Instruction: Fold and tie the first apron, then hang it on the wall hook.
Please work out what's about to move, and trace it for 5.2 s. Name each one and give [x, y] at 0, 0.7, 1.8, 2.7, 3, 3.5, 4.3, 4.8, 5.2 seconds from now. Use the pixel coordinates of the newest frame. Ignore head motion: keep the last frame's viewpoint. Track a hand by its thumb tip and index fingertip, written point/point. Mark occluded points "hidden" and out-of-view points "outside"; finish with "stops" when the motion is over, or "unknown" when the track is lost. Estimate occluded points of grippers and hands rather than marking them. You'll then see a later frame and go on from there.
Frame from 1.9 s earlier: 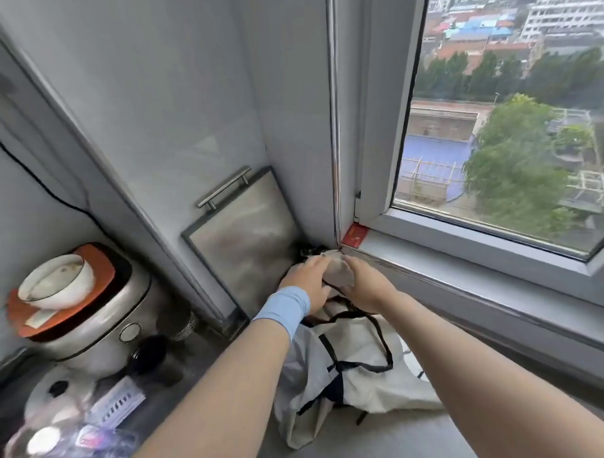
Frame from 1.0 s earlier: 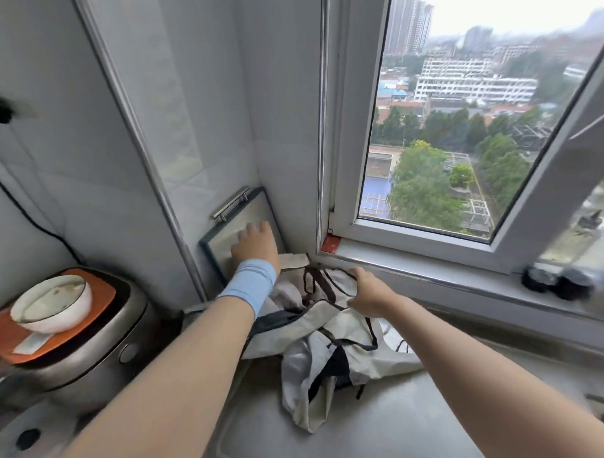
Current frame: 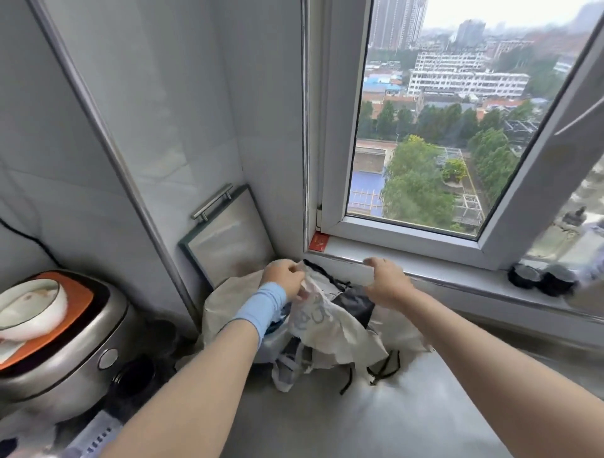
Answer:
cream apron with printed lettering: [340, 326] [404, 346] outside [432, 440] [420, 427] outside [423, 445] [422, 420] [442, 437]
left hand: [297, 277]/[303, 281] [356, 286]/[359, 237] outside [396, 300]/[386, 288] [419, 318]/[408, 273] [421, 453]/[410, 408] [415, 377]/[408, 359] [423, 320]/[427, 297] [419, 330]/[416, 329]
right hand: [368, 282]/[364, 263] [410, 285]/[405, 295] outside [547, 331]/[534, 334] [477, 344]/[490, 307] [459, 451]/[452, 404] [456, 352]/[450, 345] [442, 321]/[441, 322] [478, 336]/[474, 334]

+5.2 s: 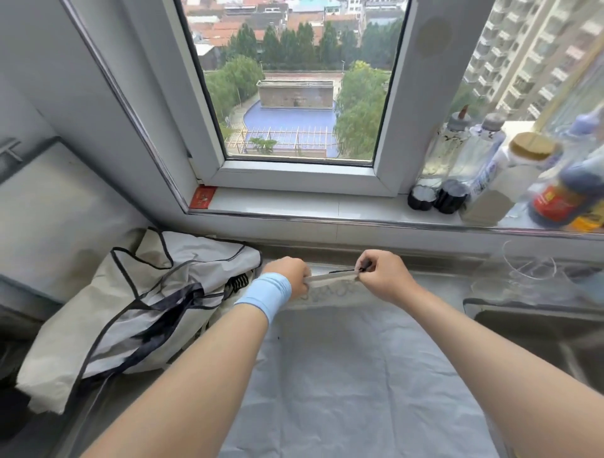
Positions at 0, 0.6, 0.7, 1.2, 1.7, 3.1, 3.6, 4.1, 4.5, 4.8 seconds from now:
cream apron with printed lettering: [349, 373] [333, 439] [331, 437] [331, 432] [329, 429] [326, 400] [333, 382] [329, 381] [323, 385] [323, 385]
left hand: [305, 282]/[305, 280] [292, 348]/[296, 343] [279, 337]/[276, 321] [268, 369]/[263, 356] [248, 330]/[239, 326] [309, 339]/[307, 312] [259, 308]/[273, 290] [276, 298]/[271, 283] [253, 304]/[257, 300] [242, 301]/[243, 307]
right hand: [364, 275]/[357, 275] [377, 374]/[369, 380] [356, 356]/[345, 352] [325, 356]/[307, 364] [315, 330]/[303, 330] [359, 310]/[371, 285] [362, 289]/[361, 277] [360, 294]/[352, 274] [350, 305]/[342, 288] [355, 302]/[351, 295]

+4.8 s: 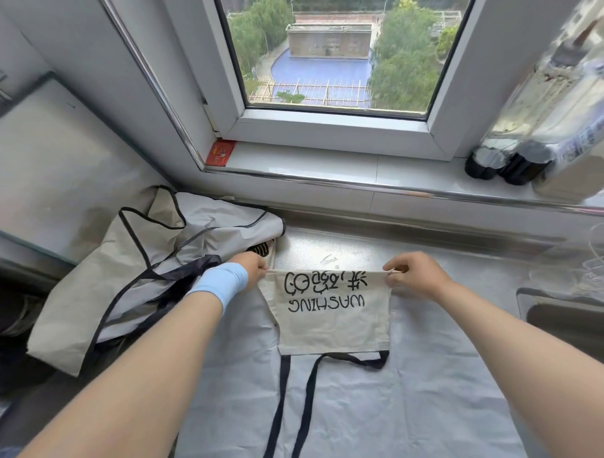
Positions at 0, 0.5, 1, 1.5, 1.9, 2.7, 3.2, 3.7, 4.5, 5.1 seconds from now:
cream apron with printed lettering: [344, 368] [356, 356] [348, 350] [356, 347] [355, 372] [339, 390] [337, 411] [387, 439] [380, 403] [364, 357]
left hand: [261, 272]/[262, 278] [278, 273]/[276, 276] [325, 305]/[319, 274] [312, 300]/[304, 268] [247, 337]/[246, 327] [204, 396]/[196, 395] outside/[208, 420] outside/[376, 455] [324, 357]/[327, 330] [300, 274]/[308, 268]
right hand: [387, 282]/[383, 274] [402, 255]/[413, 267] [360, 295]/[369, 265] [329, 307]/[330, 277] [314, 323]/[316, 292] outside/[282, 417] outside/[274, 437] [387, 430]/[383, 438] [381, 370]/[379, 372] [323, 260]/[326, 266]

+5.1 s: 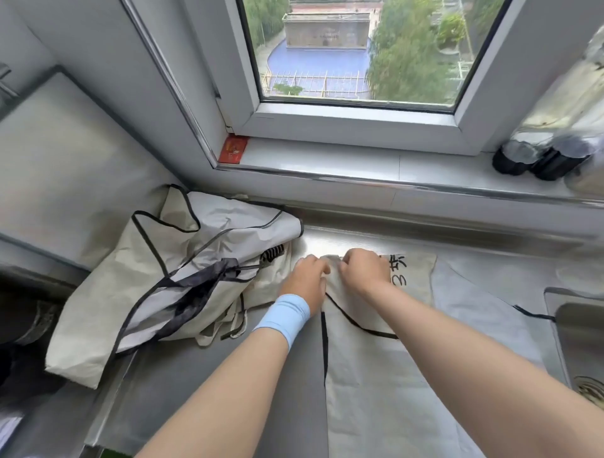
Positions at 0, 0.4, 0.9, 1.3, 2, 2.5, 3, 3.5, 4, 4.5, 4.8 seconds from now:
cream apron with printed lettering: [387, 359] [396, 356] [399, 371] [392, 364] [382, 352] [380, 361] [380, 361] [392, 368] [393, 384] [356, 386] [346, 370]
left hand: [321, 276]/[328, 269] [346, 295]/[337, 257] [334, 305]/[338, 300] [312, 237]/[315, 225] [337, 296]/[329, 262] [351, 329]/[342, 284] [436, 423]/[418, 375] [444, 424]/[417, 379] [493, 452]/[441, 401] [334, 452]/[336, 443] [320, 420]/[296, 385]
right hand: [343, 260]/[346, 266] [354, 290]/[357, 289] [365, 308]/[365, 311] [392, 261]/[380, 257] [384, 315]/[383, 296] [378, 328]/[378, 294] [463, 405]/[476, 370] [481, 427]/[498, 409] [463, 419]/[458, 402] [385, 413]/[362, 387] [378, 419]/[353, 385]

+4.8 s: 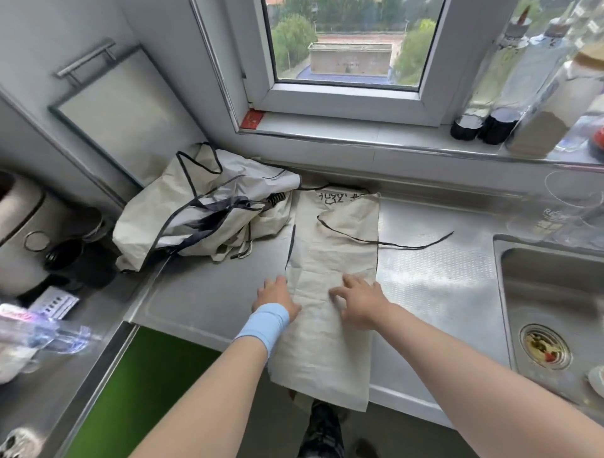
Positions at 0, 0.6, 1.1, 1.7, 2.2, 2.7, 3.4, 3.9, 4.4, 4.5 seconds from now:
cream apron with printed lettering: [328, 293] [352, 293] [352, 291] [354, 287] [344, 281] [339, 274] [344, 272] [343, 280] stops
left hand: [301, 306]/[286, 286] [333, 255]/[327, 258] [292, 232]/[305, 232] [348, 229]/[356, 210] [351, 213]/[352, 195] [361, 189]/[351, 193] [346, 197]/[345, 184] [327, 257]/[327, 215] [328, 245]/[329, 204] [329, 231]/[329, 205]
right hand: [346, 309]/[330, 290] [374, 255]/[373, 249] [336, 238]/[328, 238] [408, 213]/[404, 193] [363, 209]/[374, 204] [351, 201]/[348, 199] [361, 191]/[361, 196] [354, 192]/[356, 196] [367, 203]/[368, 184] [353, 218]/[360, 199]

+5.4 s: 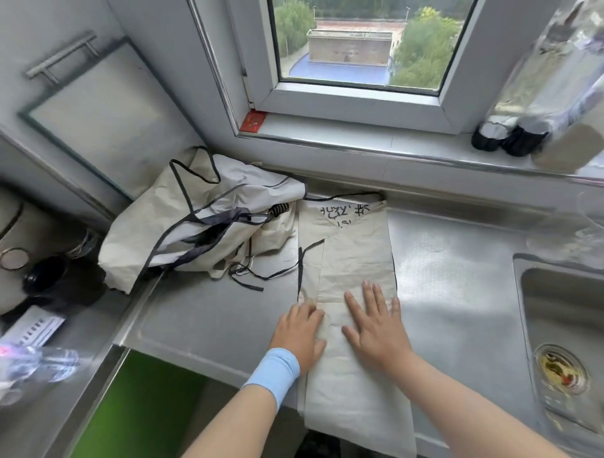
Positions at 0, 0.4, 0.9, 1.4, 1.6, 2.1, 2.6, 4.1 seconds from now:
cream apron with printed lettering: [347, 307] [347, 307] [353, 308] [356, 346] [356, 335] [360, 311] [355, 310] [351, 312]
left hand: [325, 338]/[322, 311] [337, 419]/[335, 363] outside/[337, 386] [307, 369]/[319, 357] [312, 322]/[316, 292] [349, 320]/[350, 298] [338, 317]/[333, 290] [319, 307]/[308, 315]
right hand: [346, 330]/[353, 301] [357, 426]/[350, 365] [385, 414]/[382, 416] [414, 397]/[393, 364] [409, 342]/[400, 319] [399, 286]/[407, 281] [367, 329]/[368, 313] [394, 305]/[402, 311]

